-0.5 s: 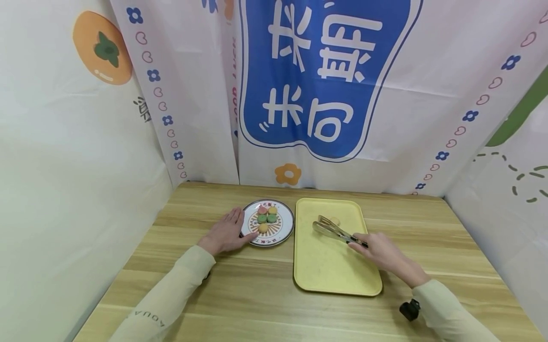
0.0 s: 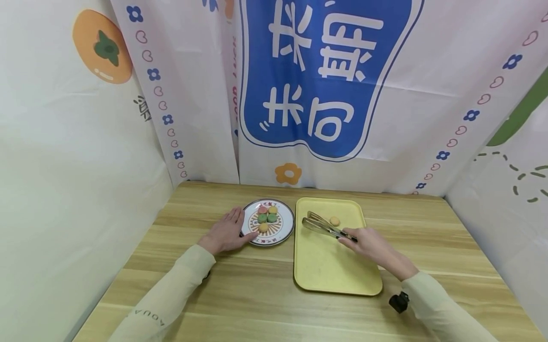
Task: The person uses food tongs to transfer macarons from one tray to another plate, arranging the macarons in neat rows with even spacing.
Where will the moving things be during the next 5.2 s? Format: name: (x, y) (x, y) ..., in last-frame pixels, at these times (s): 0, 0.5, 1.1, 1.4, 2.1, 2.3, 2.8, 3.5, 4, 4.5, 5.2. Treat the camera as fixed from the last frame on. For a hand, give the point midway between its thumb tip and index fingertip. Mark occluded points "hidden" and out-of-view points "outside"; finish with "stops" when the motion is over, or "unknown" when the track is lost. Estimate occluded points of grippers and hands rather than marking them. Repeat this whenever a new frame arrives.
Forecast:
metal food tongs: (327, 227) (314, 225) (299, 226) (295, 227) (291, 228) (291, 228) (293, 223) (309, 224) (320, 222) (332, 221) (344, 222)
yellow macaron: (310, 221) (297, 219) (283, 222) (278, 223) (275, 225) stops
right hand: (331, 236) (317, 232) (305, 234) (300, 236) (297, 239) (297, 238) (300, 235) (312, 232) (323, 234) (334, 233) (348, 234)

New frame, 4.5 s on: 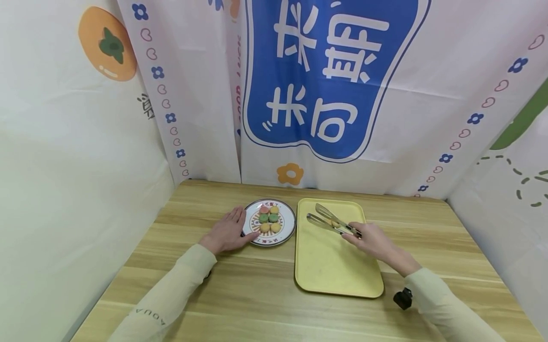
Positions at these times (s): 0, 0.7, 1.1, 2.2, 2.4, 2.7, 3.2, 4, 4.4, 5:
metal food tongs: (334, 222) (346, 224) (352, 225) (355, 227) (354, 227) (353, 227) (350, 225) (331, 224) (319, 224) (300, 231)
yellow macaron: (335, 223) (335, 223) (335, 223) (337, 221) (337, 221) (337, 220) (333, 217) (315, 217) (302, 219) (285, 224)
right hand: (336, 234) (349, 235) (356, 239) (359, 240) (359, 241) (358, 241) (355, 239) (336, 235) (324, 235) (307, 242)

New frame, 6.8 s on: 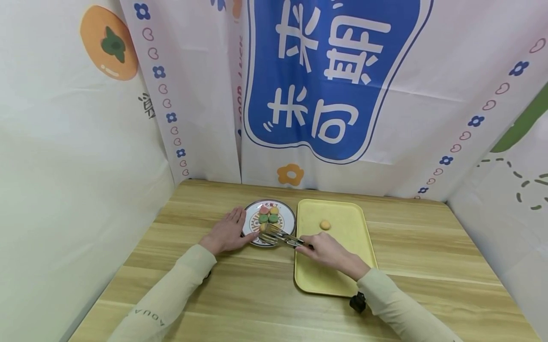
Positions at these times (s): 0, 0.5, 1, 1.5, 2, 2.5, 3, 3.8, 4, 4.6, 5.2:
metal food tongs: (285, 237) (293, 238) (306, 235) (317, 234) (327, 232) (336, 231) (341, 229) stops
right hand: (293, 250) (297, 248) (312, 247) (320, 243) (332, 244) (340, 240) (344, 239) (344, 237) (345, 236) (345, 235) (344, 241)

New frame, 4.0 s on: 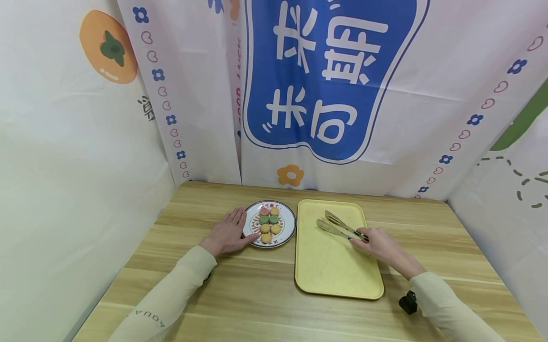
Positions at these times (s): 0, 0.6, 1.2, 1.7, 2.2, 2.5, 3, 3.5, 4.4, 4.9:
metal food tongs: (342, 228) (342, 229) (339, 227) (331, 227) (319, 229) (312, 231) (302, 233) (297, 236) stops
yellow macaron: (325, 224) (326, 224) (323, 221) (316, 220) (304, 223) (297, 225) (287, 228) (282, 230) (277, 232) (277, 232)
right hand: (345, 236) (345, 235) (344, 241) (336, 240) (325, 242) (320, 244) (311, 246) (306, 248) stops

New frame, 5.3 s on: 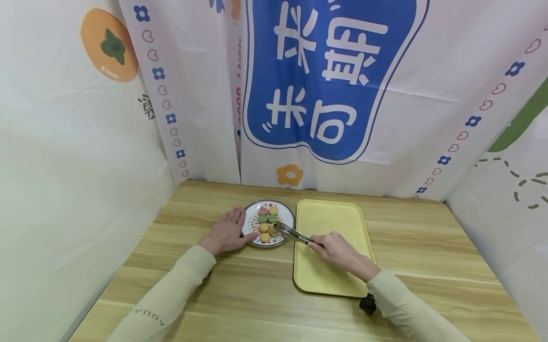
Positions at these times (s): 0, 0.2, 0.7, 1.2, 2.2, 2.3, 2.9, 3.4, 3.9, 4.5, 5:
metal food tongs: (293, 234) (294, 234) (298, 236) (303, 235) (327, 230) (330, 230) (348, 231) (366, 233) (383, 235) (397, 237) (402, 240)
right hand: (304, 247) (305, 249) (306, 250) (309, 248) (330, 241) (332, 241) (351, 242) (369, 241) (384, 243) (398, 246) (403, 251)

